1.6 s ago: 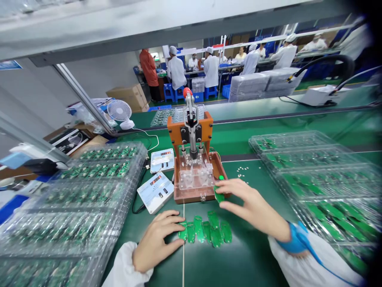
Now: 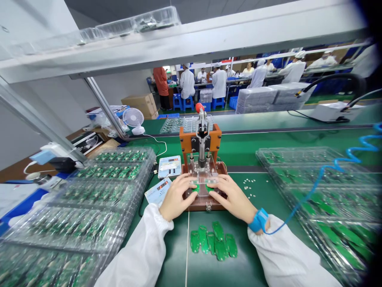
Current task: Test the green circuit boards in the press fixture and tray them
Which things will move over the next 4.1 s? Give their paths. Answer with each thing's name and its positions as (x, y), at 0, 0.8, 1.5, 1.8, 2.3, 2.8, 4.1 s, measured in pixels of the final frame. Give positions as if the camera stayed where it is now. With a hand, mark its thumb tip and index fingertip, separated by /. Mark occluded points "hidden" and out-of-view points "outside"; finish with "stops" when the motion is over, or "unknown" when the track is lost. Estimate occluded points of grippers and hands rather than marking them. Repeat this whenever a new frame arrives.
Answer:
red-handled press lever: (199, 108) (199, 108) (202, 150) (202, 151) stops
left hand: (195, 192)/(197, 189) (221, 233)/(229, 221) (223, 235)/(227, 223) (224, 231)/(229, 223) (195, 206)/(201, 208) (173, 200)/(173, 171) (164, 205)/(168, 172)
right hand: (211, 191)/(208, 187) (215, 111)/(217, 99) (206, 157)/(187, 139) (205, 174)/(192, 165) (211, 173)/(200, 162) stops

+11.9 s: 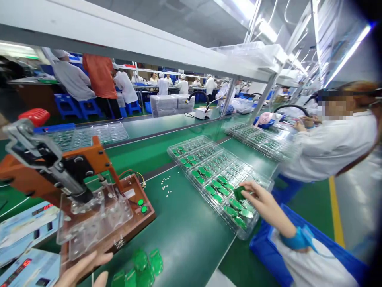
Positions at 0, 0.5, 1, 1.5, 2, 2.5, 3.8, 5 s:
red-handled press lever: (35, 117) (35, 117) (35, 117) (35, 117) (35, 117) (35, 117) (35, 117) (37, 197)
green circuit board: (240, 193) (250, 200) hidden hidden hidden hidden hidden hidden
green circuit board: (156, 261) (156, 261) (156, 261) (158, 268) (152, 241) (116, 222) (107, 228) hidden
green circuit board: outside outside outside outside outside outside (76, 245) (76, 245)
right hand: (240, 192)/(237, 188) (247, 197)/(244, 193) (229, 196)/(236, 200) (157, 283)/(153, 265) (151, 254)/(148, 243) (117, 226)/(113, 219) (111, 157)/(104, 149) (63, 231)/outside

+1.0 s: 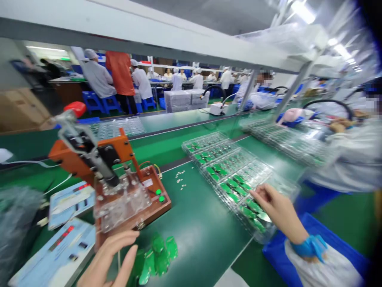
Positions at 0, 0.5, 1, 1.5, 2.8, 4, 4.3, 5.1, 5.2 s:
red-handled press lever: (75, 109) (75, 109) (75, 109) (75, 109) (75, 109) (84, 175) (83, 175) (80, 176) (79, 176)
green circuit board: (171, 247) (173, 252) (169, 227) (138, 206) (132, 209) hidden hidden hidden hidden
green circuit board: (130, 285) (130, 285) (130, 283) (128, 284) (109, 219) stops
left hand: (133, 248)/(134, 242) (122, 276)/(126, 272) outside/(129, 282) outside (152, 258)/(152, 239) (167, 244)/(166, 232) (166, 242)/(166, 233) (89, 251)/(86, 206) (90, 251)/(88, 205)
right hand: (247, 195)/(254, 200) (173, 265)/(170, 248) (169, 238)/(165, 228) (139, 209)/(135, 203) (137, 146)/(130, 138) (102, 206)/(58, 208) (102, 207)/(56, 202) (100, 209)/(54, 199) (100, 209)/(52, 201)

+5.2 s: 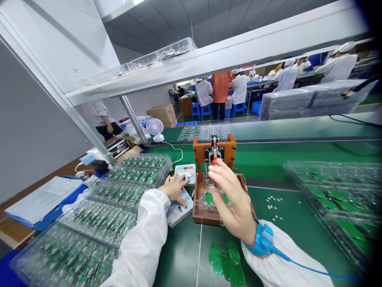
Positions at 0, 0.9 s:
left hand: (187, 209)/(189, 179) (179, 212)/(184, 180)

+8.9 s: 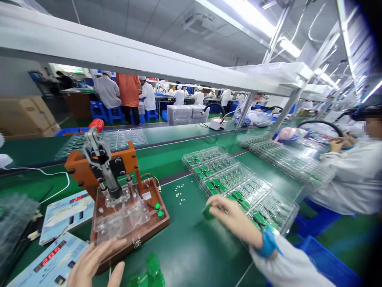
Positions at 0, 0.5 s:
green circuit board: (208, 211) (229, 183)
right hand: (211, 211)/(208, 207) (224, 177)/(226, 178)

